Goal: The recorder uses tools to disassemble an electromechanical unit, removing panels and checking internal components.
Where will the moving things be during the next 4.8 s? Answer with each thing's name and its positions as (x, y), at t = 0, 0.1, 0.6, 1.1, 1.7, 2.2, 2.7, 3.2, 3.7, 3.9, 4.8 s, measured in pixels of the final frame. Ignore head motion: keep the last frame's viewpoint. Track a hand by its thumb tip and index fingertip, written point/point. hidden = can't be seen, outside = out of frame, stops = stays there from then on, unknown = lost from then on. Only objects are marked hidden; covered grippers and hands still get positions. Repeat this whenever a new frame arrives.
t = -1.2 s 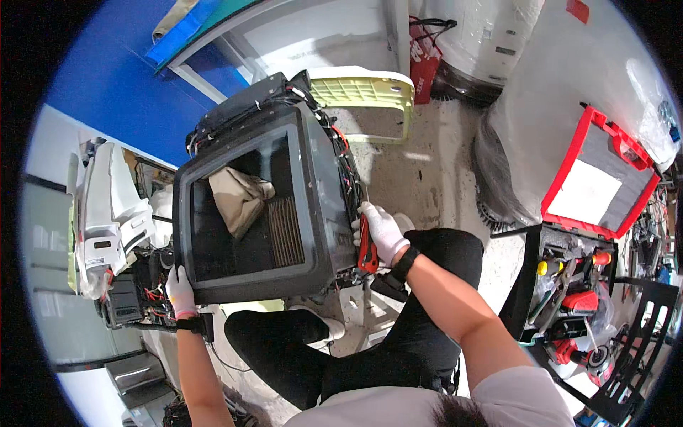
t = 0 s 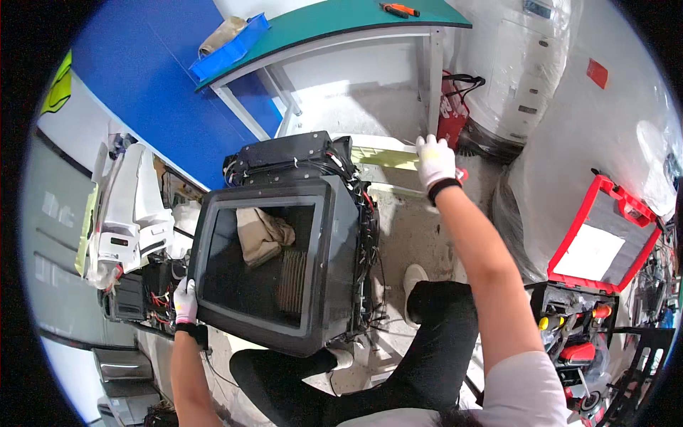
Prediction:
yellow-green and white plastic cover panel: (386, 159) (390, 155) (451, 174) (462, 189) (463, 191) (475, 197) (470, 191) (482, 190) (490, 193) stops
red folding hex key set: (460, 174) (464, 158) hidden hidden hidden hidden hidden hidden (594, 257) (582, 255) (332, 305)
left hand: (188, 280)/(189, 275) (189, 281)/(190, 277) (190, 277)/(189, 274) (189, 276)/(189, 272) (188, 276)/(189, 272) (188, 276)/(187, 272) (193, 273)/(194, 270) (193, 276)/(194, 271) (192, 276)/(192, 273) (193, 275)/(194, 274) (305, 343)/(282, 292)
right hand: (419, 157)/(422, 144) (426, 143)/(425, 142) (489, 163)/(499, 157) (504, 196)/(514, 193) (518, 206)/(522, 200) (530, 223)/(536, 220) (528, 220)/(535, 215) (544, 215)/(549, 208) (588, 234)/(596, 223) (638, 227)/(648, 197) (348, 249)/(337, 243)

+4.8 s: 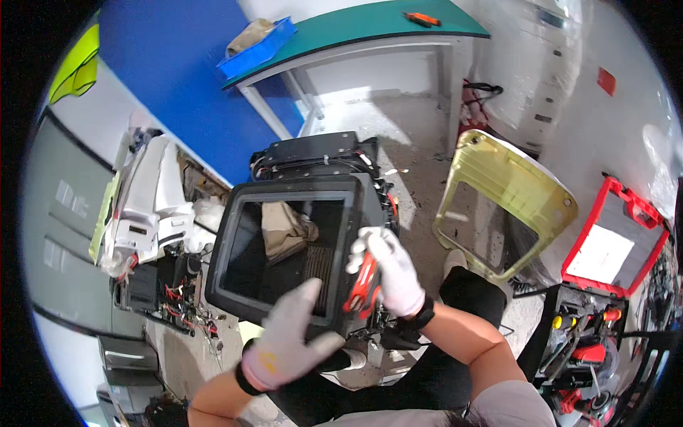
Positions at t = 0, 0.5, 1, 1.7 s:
red folding hex key set: (364, 284) (419, 340) (597, 320) (606, 324)
left hand: (325, 333)/(304, 282) (395, 370)/(390, 329) (372, 385)/(387, 358) (377, 237)/(392, 212)
right hand: (371, 241)/(360, 235) (391, 358)/(400, 312) (585, 318)/(600, 310) (407, 170)/(407, 170)

